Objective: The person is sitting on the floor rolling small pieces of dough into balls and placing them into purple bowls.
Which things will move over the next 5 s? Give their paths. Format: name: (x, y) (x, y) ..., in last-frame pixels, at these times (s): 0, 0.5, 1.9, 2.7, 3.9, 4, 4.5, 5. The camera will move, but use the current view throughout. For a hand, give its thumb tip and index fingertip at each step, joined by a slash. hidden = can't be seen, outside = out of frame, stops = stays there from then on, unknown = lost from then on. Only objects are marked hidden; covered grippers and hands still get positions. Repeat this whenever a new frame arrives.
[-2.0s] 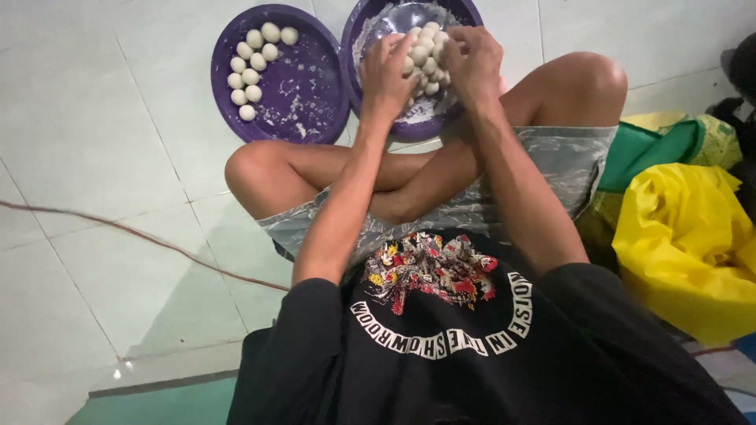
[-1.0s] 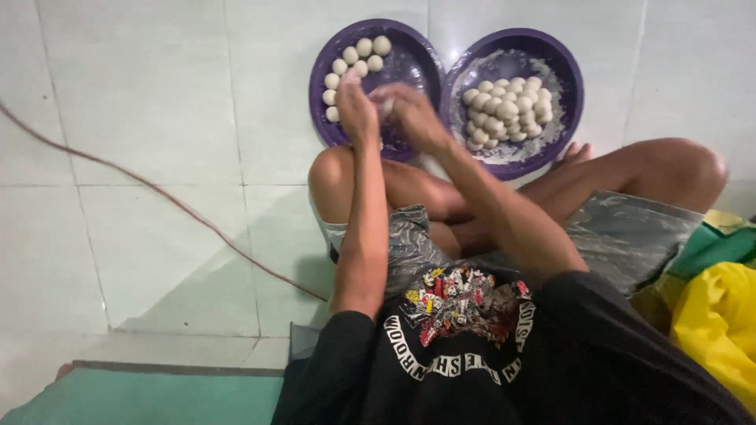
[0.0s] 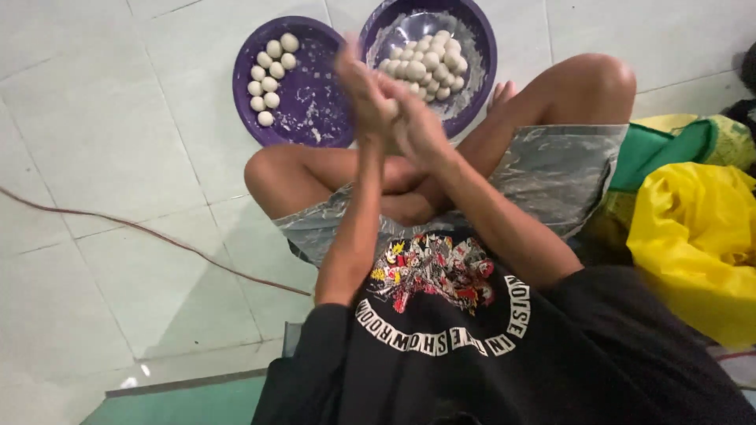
white dough ball: (390, 109) (443, 70) hidden hidden hidden hidden hidden hidden
white dough ball: (288, 60) (288, 60) (288, 60) (288, 60) (307, 110) (330, 113) (387, 99) hidden
left hand: (363, 70)/(353, 40) (395, 83)/(387, 50) (408, 74)/(408, 40) (307, 79)/(303, 53) (262, 82)/(258, 47) (305, 97)/(291, 63) (347, 75)/(342, 53) (415, 70)/(406, 52)
right hand: (394, 90)/(371, 77) (436, 77)/(439, 61) (437, 53)/(434, 32) (390, 43)/(376, 24) (302, 109)/(290, 126) (320, 86)/(306, 82) (389, 102)/(380, 84) (424, 73)/(418, 57)

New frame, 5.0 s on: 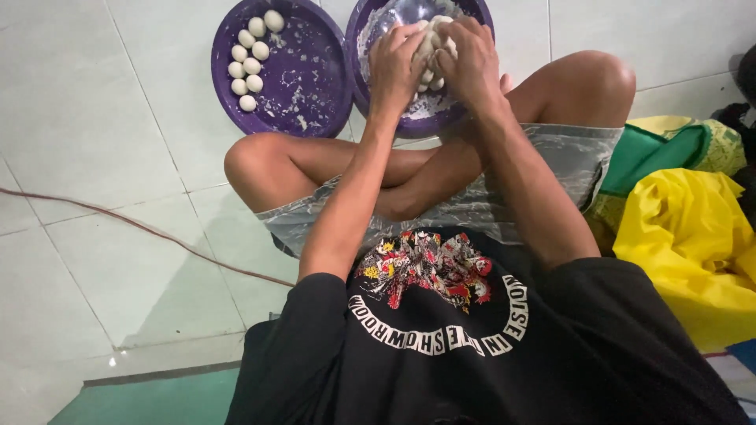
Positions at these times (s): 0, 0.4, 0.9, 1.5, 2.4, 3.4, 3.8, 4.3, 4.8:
white dough ball: (247, 103) (247, 103) (247, 103) (247, 103) (247, 103) (251, 97) (322, 79) (349, 94) (377, 100)
left hand: (436, 50)/(427, 30) (432, 51)/(429, 34) (440, 64)/(425, 38) (435, 63)/(417, 40) (386, 62)/(379, 39) (215, 76)/(220, 58) (309, 42)/(292, 18) (327, 67)/(320, 29) (337, 65)/(329, 25)
right hand: (446, 55)/(442, 36) (448, 49)/(441, 30) (448, 50)/(444, 14) (447, 46)/(442, 35) (392, 56)/(384, 33) (255, 98)/(252, 90) (319, 40)/(298, 50) (352, 57)/(318, 49) (372, 72)/(355, 77)

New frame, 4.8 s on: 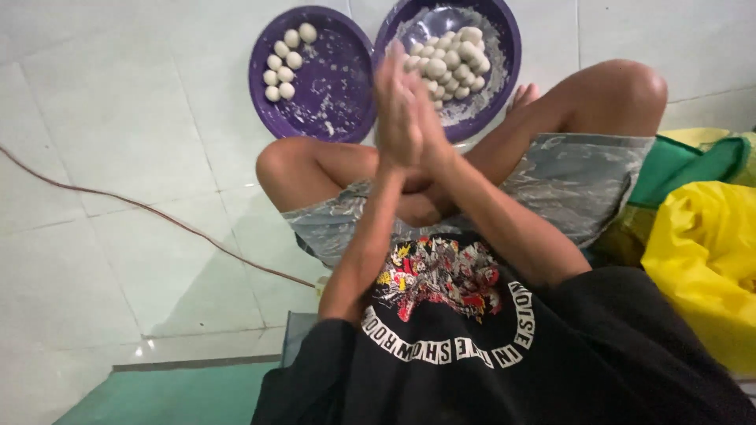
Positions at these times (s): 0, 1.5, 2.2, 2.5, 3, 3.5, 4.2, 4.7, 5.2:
white dough ball: (412, 112) (410, 113) (408, 55) (403, 50) (423, 41) (433, 43) hidden hidden hidden
left hand: (375, 78)/(368, 38) (412, 115)/(401, 76) (411, 60)/(406, 31) (407, 62)/(401, 38) (418, 51)/(416, 22) (434, 40)/(441, 37) (433, 39)/(438, 19) (288, 71)/(290, 56) (298, 94)/(283, 81)
right hand: (408, 85)/(391, 88) (428, 51)/(408, 35) (559, 2)/(540, 16) (522, 20)/(507, 18) (509, 28)/(501, 15) (510, 30)/(504, 14) (505, 28)/(501, 12) (343, 73)/(331, 63) (329, 80)/(320, 71)

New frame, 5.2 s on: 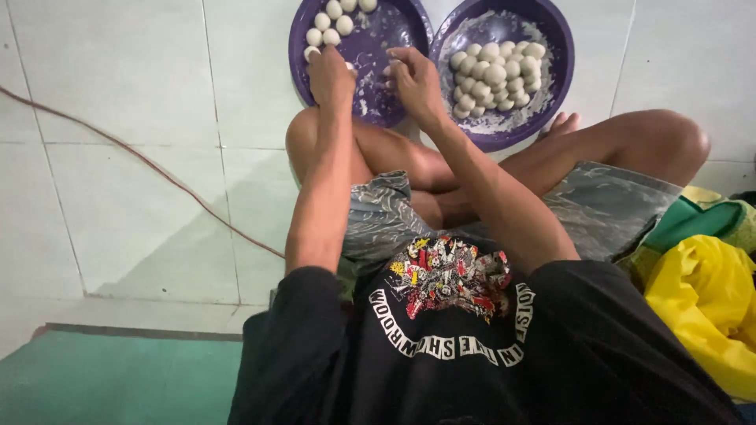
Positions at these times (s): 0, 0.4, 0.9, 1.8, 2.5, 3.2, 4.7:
white dough ball: (348, 68) (444, 103) (504, 110) (549, 95) (521, 100) (517, 108) (547, 37)
left hand: (347, 72)/(335, 54) (423, 40)/(420, 21) (496, 76)/(496, 46) (541, 71)/(547, 29) (511, 76)/(514, 41) (517, 87)/(522, 44) (486, 54)/(490, 29)
right hand: (397, 64)/(388, 54) (448, 72)/(437, 48) (497, 89)/(493, 65) (527, 72)/(502, 70) (518, 85)/(484, 80) (504, 89)/(483, 67) (539, 42)/(547, 15)

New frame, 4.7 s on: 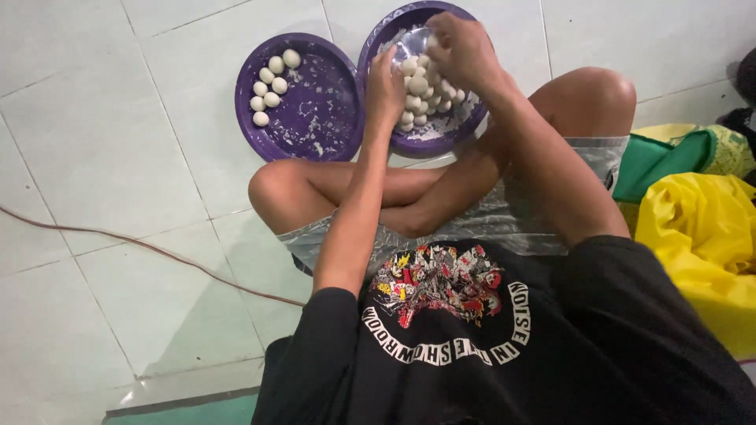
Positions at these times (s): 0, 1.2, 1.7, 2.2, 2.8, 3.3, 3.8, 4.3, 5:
white dough ball: (272, 99) (272, 99) (259, 97) (297, 105) (364, 113) (383, 115) (430, 130) (405, 138) (393, 138)
left hand: (397, 71)/(394, 47) (345, 81)/(344, 59) (289, 107)/(269, 91) (311, 103)/(302, 95) (363, 83)/(352, 55) (396, 109)/(385, 56) (426, 121)/(417, 70) (379, 111)/(368, 65) (348, 88)/(345, 56)
right hand: (433, 48)/(431, 24) (382, 60)/(374, 64) (311, 101)/(302, 89) (345, 90)/(338, 86) (362, 95)/(364, 108) (390, 91)/(373, 74) (434, 110)/(421, 91) (404, 93)/(386, 68) (388, 137)/(372, 125)

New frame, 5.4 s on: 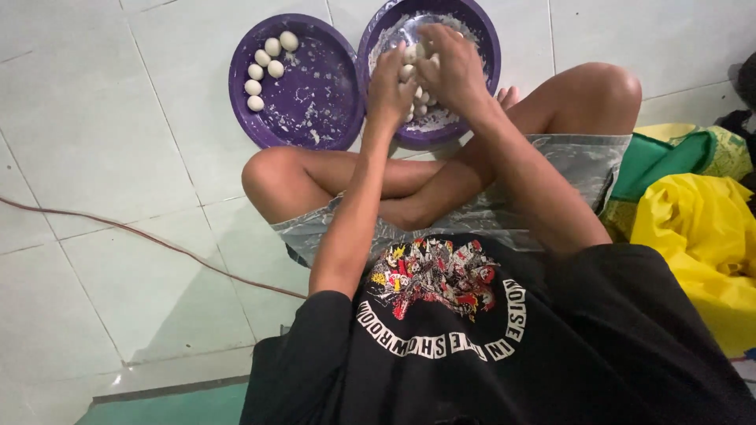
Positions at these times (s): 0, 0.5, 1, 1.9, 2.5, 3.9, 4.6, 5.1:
white dough ball: (275, 68) (275, 68) (275, 68) (275, 68) (275, 68) (402, 112) (409, 129) (407, 103)
left hand: (414, 80)/(404, 43) (415, 77)/(412, 45) (402, 69)/(411, 38) (413, 61)/(422, 39) (355, 76)/(354, 50) (386, 86)/(373, 49) (424, 88)/(381, 57) (365, 61)/(363, 17)
right hand: (424, 61)/(420, 27) (425, 57)/(421, 54) (457, 39)/(457, 41) (445, 43)/(441, 50) (393, 48)/(391, 23) (403, 106)/(398, 84) (417, 78)/(402, 59) (409, 104)/(392, 86)

